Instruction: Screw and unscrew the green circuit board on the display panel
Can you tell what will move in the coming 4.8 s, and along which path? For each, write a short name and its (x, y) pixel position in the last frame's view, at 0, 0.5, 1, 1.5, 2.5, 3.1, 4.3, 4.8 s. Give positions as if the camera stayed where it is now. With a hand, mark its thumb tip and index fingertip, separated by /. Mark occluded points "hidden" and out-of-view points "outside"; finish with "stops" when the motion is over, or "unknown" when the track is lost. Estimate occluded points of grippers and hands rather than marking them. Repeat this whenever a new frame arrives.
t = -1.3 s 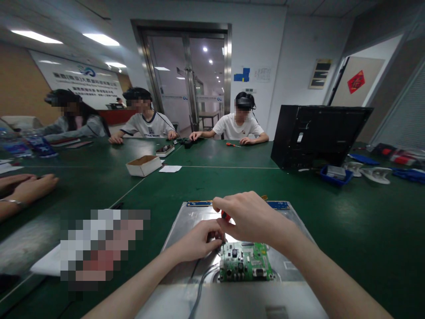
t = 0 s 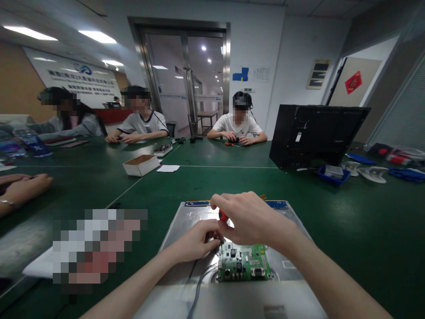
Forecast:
right hand: (222, 220)/(217, 213) (223, 217)/(221, 213) (219, 218)/(219, 218) (216, 217)/(221, 213) (220, 222)/(220, 214) (217, 226)/(222, 220) stops

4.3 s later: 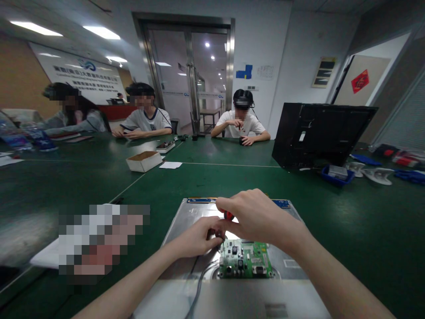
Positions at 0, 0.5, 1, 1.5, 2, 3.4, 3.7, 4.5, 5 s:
right hand: (218, 223)/(225, 217) (218, 221)/(223, 215) (222, 220)/(221, 212) (225, 221)/(222, 214) (226, 218)/(224, 212) (225, 217)/(223, 211) (224, 213)/(224, 210) (218, 216)/(225, 210) (216, 216)/(225, 208)

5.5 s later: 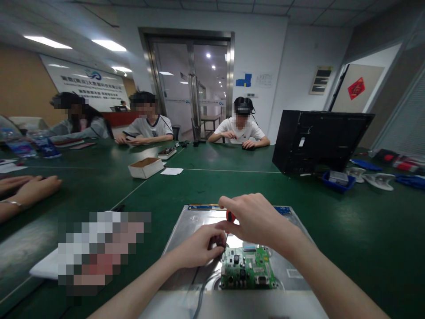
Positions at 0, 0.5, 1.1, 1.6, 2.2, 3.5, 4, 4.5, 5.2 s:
right hand: (220, 224)/(227, 216) (220, 223)/(227, 217) (228, 222)/(227, 218) (228, 221)/(226, 217) (221, 224)/(228, 217) (228, 225)/(225, 218) (229, 224)/(225, 217) (225, 221)/(223, 213) (227, 219)/(224, 214)

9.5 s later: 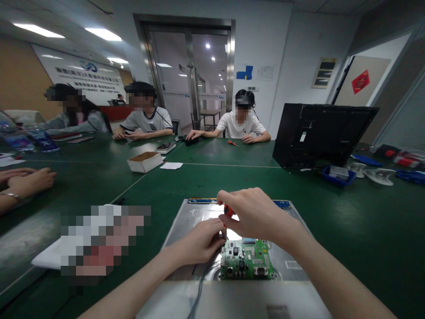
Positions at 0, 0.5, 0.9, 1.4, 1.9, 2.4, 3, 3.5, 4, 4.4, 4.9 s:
orange-and-black screwdriver: (228, 214) (228, 212) (231, 209) (228, 212) (228, 214) (231, 210) (235, 204) (236, 205) (243, 208) (247, 211) (242, 211)
left hand: (222, 241)/(224, 243) (220, 242)/(224, 243) (220, 243)/(222, 245) (219, 244)/(224, 244) (219, 243)/(225, 243) (218, 244)/(223, 244) (214, 232)/(230, 223) (217, 226)/(220, 229) (218, 225)/(218, 228) (224, 270)/(225, 265) (223, 287)/(226, 283)
right hand: (225, 216)/(226, 211) (223, 214)/(226, 209) (223, 211)/(228, 206) (220, 215)/(226, 210) (225, 216)/(225, 211) (224, 213)/(227, 208) (229, 207)/(232, 201) (229, 208)/(232, 202) (237, 214)/(236, 204) (237, 219)/(237, 207) (233, 219)/(232, 207)

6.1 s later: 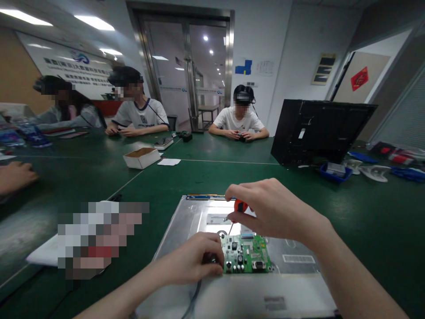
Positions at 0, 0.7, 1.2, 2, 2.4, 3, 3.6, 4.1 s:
orange-and-black screwdriver: (240, 208) (230, 228) (223, 238) (224, 240) (224, 237) stops
right hand: (231, 216)/(230, 206) (223, 239)/(218, 228) (217, 247)/(218, 240) (225, 252)/(216, 243) (220, 244)/(219, 238) (228, 248)/(220, 240) (229, 247)/(220, 239) (224, 246)/(220, 239)

